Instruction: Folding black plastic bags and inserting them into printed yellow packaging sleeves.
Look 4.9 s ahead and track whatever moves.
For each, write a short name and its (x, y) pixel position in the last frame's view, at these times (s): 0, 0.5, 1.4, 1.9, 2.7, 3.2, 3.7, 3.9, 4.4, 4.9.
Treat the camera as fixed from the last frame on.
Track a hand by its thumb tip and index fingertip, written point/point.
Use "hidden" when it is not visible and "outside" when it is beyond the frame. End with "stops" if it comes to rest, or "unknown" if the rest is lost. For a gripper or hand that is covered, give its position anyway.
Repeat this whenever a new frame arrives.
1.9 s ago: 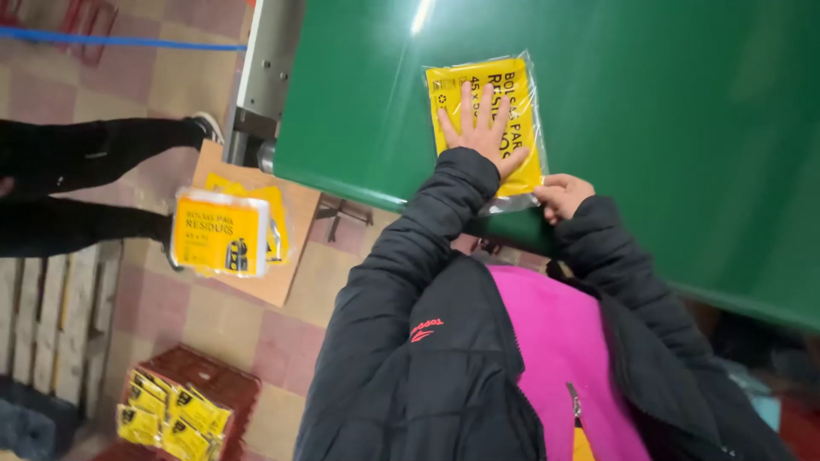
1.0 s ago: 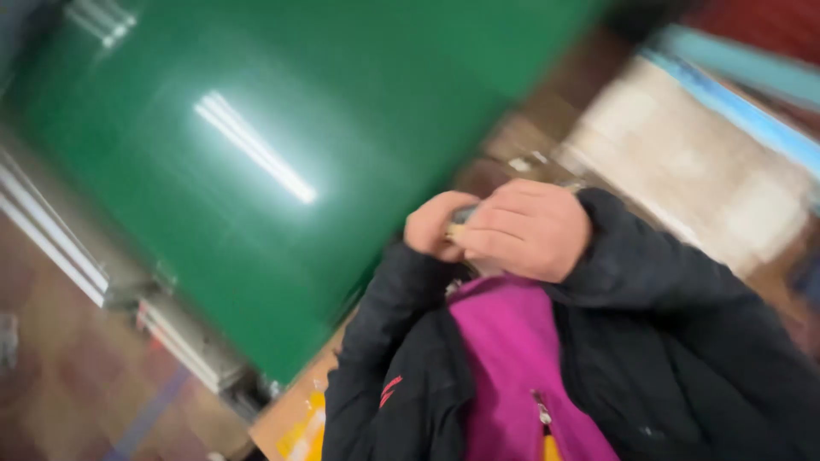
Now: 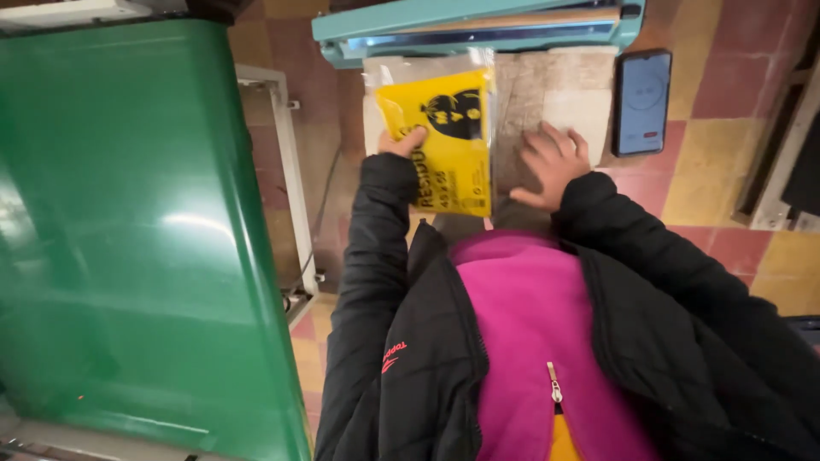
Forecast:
filled yellow bag pack: (438, 134) (396, 149) (413, 149) (421, 154) (418, 150) (396, 153) (399, 141) (396, 142) (384, 165) (383, 157)
filled yellow bag pack: hidden (468, 123) (520, 122) (524, 128) (513, 135) (509, 135) (513, 122) (506, 123) (499, 120) (499, 120)
teal heat sealer with lever: (477, 28) (477, 28) (477, 28) (477, 28) (477, 28) (429, 62) (422, 65) (409, 60) (419, 40) (398, 68)
off-white wrapped support block: (525, 115) (381, 217) stops
left hand: (421, 133)/(422, 126) (345, 131)/(342, 137) (355, 118)/(349, 119) (359, 111)/(350, 112) (355, 106)/(343, 107) (505, 192)/(473, 142) (500, 171)/(476, 128) (497, 188)/(485, 160) (463, 231)/(419, 200) (454, 235)/(413, 199)
right hand: (520, 201)/(517, 153) (480, 75)/(480, 77) (577, 57)/(593, 40) (568, 71)/(586, 44) (555, 76)/(578, 51) (497, 28)/outside (494, 34)/outside (496, 26)/outside (504, 2)/outside (489, 37)/outside

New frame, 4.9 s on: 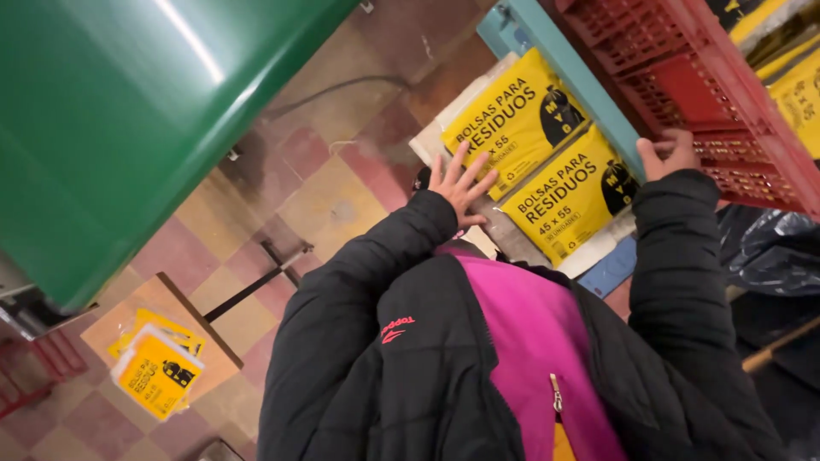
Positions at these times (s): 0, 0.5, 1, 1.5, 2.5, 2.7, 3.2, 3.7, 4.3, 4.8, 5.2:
filled yellow bag pack: (515, 123) (522, 123) (528, 121) (542, 136) (640, 129) hidden hidden hidden hidden hidden hidden
filled yellow bag pack: (570, 195) (570, 195) (570, 195) (587, 196) (607, 196) (761, 139) outside hidden hidden hidden hidden
stack of black plastic bags: hidden hidden (101, 160) (101, 160) (101, 160) (101, 160) (101, 160) (101, 160) outside outside outside
teal heat sealer with lever: (583, 90) (595, 95) (603, 93) (619, 117) (619, 117) (619, 117) (619, 117) (619, 117) hidden hidden hidden
left hand: (480, 224)/(495, 171) (488, 224)/(501, 171) (506, 202)/(503, 161) (522, 133)/(504, 100) (598, 177)/(621, 159) (657, 104)/(684, 63) outside (313, 102)/(293, 73) (109, 167)/(50, 154) (104, 190)/(36, 174) (42, 234)/(22, 222)
right hand: (642, 143)/(669, 132) (646, 142)/(672, 134) (662, 136)/(689, 123) (614, 220)/(626, 217) (671, 226)/(688, 198) outside outside (455, 177)/(439, 175) (86, 75)/(135, 79) (113, 107)/(148, 102) (162, 97)/(188, 110)

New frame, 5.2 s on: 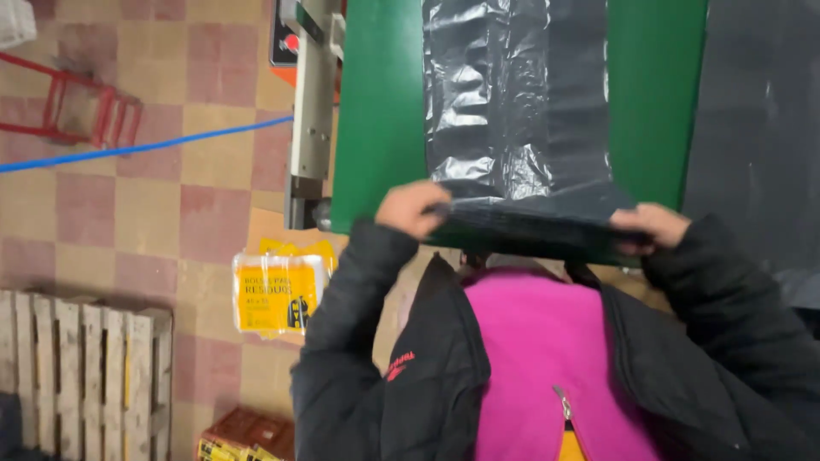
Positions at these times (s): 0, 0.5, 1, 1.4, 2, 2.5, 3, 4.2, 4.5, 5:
stack of black plastic bags: (519, 128) (513, 71) (515, 68) (514, 120) (509, 121) (522, 155) (523, 161) stops
stack of black plastic bags: (762, 141) (762, 141) (762, 141) (762, 141) (762, 141) (762, 141) (762, 141) (758, 112) (760, 121) (778, 158)
left hand: (440, 209)/(445, 194) (437, 88)/(433, 91) (437, 85)/(422, 102) (414, 84)/(414, 90) (491, 122)/(467, 76) (481, 207)/(480, 203) (488, 148)/(472, 142) (656, 127)/(634, 132) (676, 118)/(646, 131) (653, 120)/(637, 123)
right hand: (617, 203)/(613, 220) outside unknown

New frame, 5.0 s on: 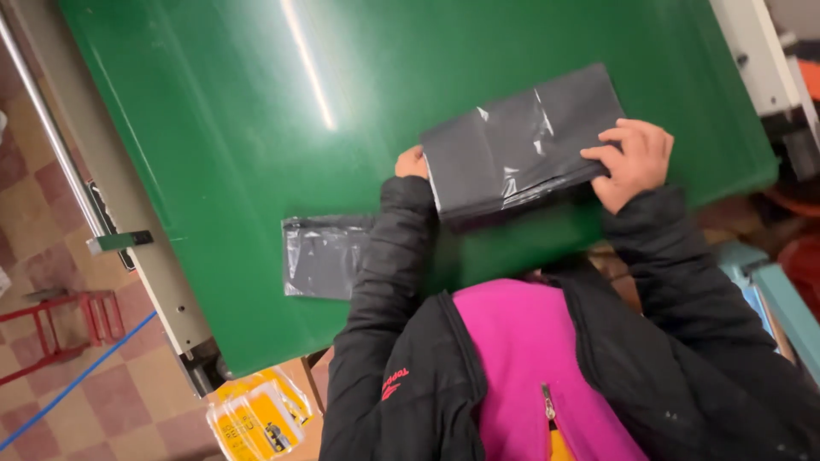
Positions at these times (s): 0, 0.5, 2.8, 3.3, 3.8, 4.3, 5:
stack of black plastic bags: (525, 147) (535, 148) hidden (540, 230) (496, 246) (494, 237) (517, 251)
printed yellow packaging sleeve: hidden hidden (213, 421) (430, 150) (434, 149) (434, 151) (482, 179)
left hand: (436, 150)/(432, 153) (485, 234)/(478, 227) (221, 414)/(224, 407) (461, 192)/(458, 191) (493, 211)/(492, 178) (427, 228)/(417, 221) (453, 252)/(448, 252)
right hand: (604, 168)/(588, 150) (513, 240)/(501, 200) unknown

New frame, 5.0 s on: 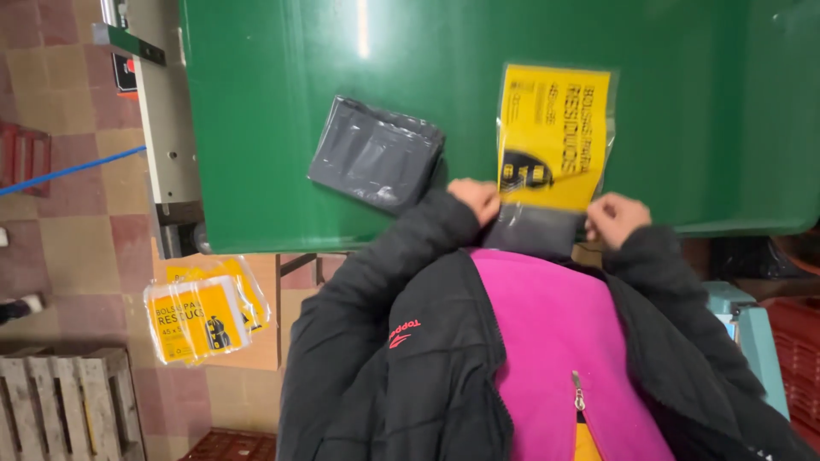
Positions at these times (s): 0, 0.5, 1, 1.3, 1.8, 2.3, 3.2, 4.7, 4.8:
stack of black plastic bags: (378, 156) (378, 156) (389, 161) (401, 171) (410, 154) (427, 148) (434, 200) (403, 246) (402, 237)
stack of black plastic bags: (538, 228) (568, 181) hidden hidden hidden hidden hidden hidden hidden
printed yellow packaging sleeve: (553, 138) (568, 160) (507, 96) stops
printed yellow packaging sleeve: (195, 320) (195, 320) (195, 320) (195, 320) (186, 325) (200, 321) (316, 126) (381, 184) (379, 178)
left hand: (498, 198)/(490, 199) (484, 185)/(478, 208) (344, 154)/(311, 137) (352, 162)/(341, 153) (227, 328)/(222, 322) (227, 321)/(232, 318) (361, 169)/(359, 160) (351, 249)/(346, 245) (346, 238)/(341, 232)
right hand: (589, 207)/(588, 214) (647, 152)/(652, 173) (584, 149)/(581, 157) (420, 200)/(417, 145) (395, 170)/(389, 153) (422, 160)/(412, 144) (441, 207)/(445, 189) (440, 223)/(444, 229) (440, 212)/(444, 219)

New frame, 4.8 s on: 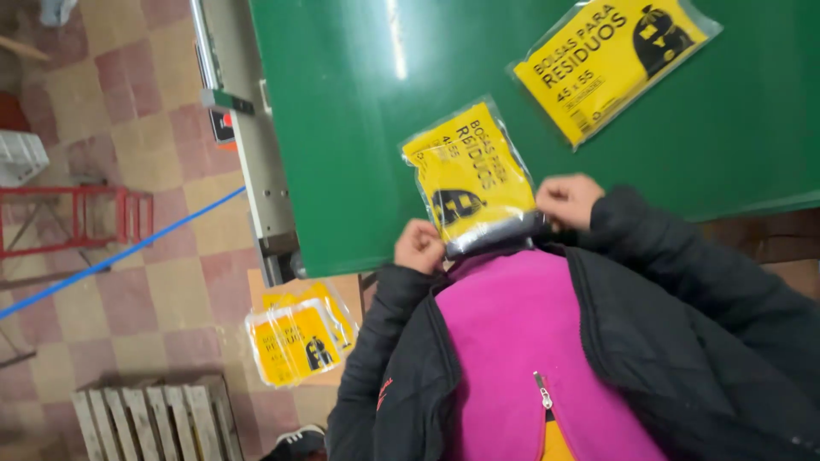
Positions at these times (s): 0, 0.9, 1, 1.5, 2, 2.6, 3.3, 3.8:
printed yellow packaging sleeve: (612, 64) (612, 56) (612, 55) (515, 189) (498, 168) (505, 168) (681, 350) (802, 453)
printed yellow packaging sleeve: (469, 177) (500, 149) (500, 149) (472, 100) hidden hidden hidden hidden
off-white wrapped support block: hidden hidden hidden hidden (765, 379) (765, 379) (765, 379) (738, 413)
left hand: (441, 241)/(436, 235) (500, 194)/(498, 193) (501, 180)/(496, 170) (458, 137)/(462, 106) (521, 168)/(501, 125) (541, 199)/(517, 129) (686, 340)/(725, 331) outside

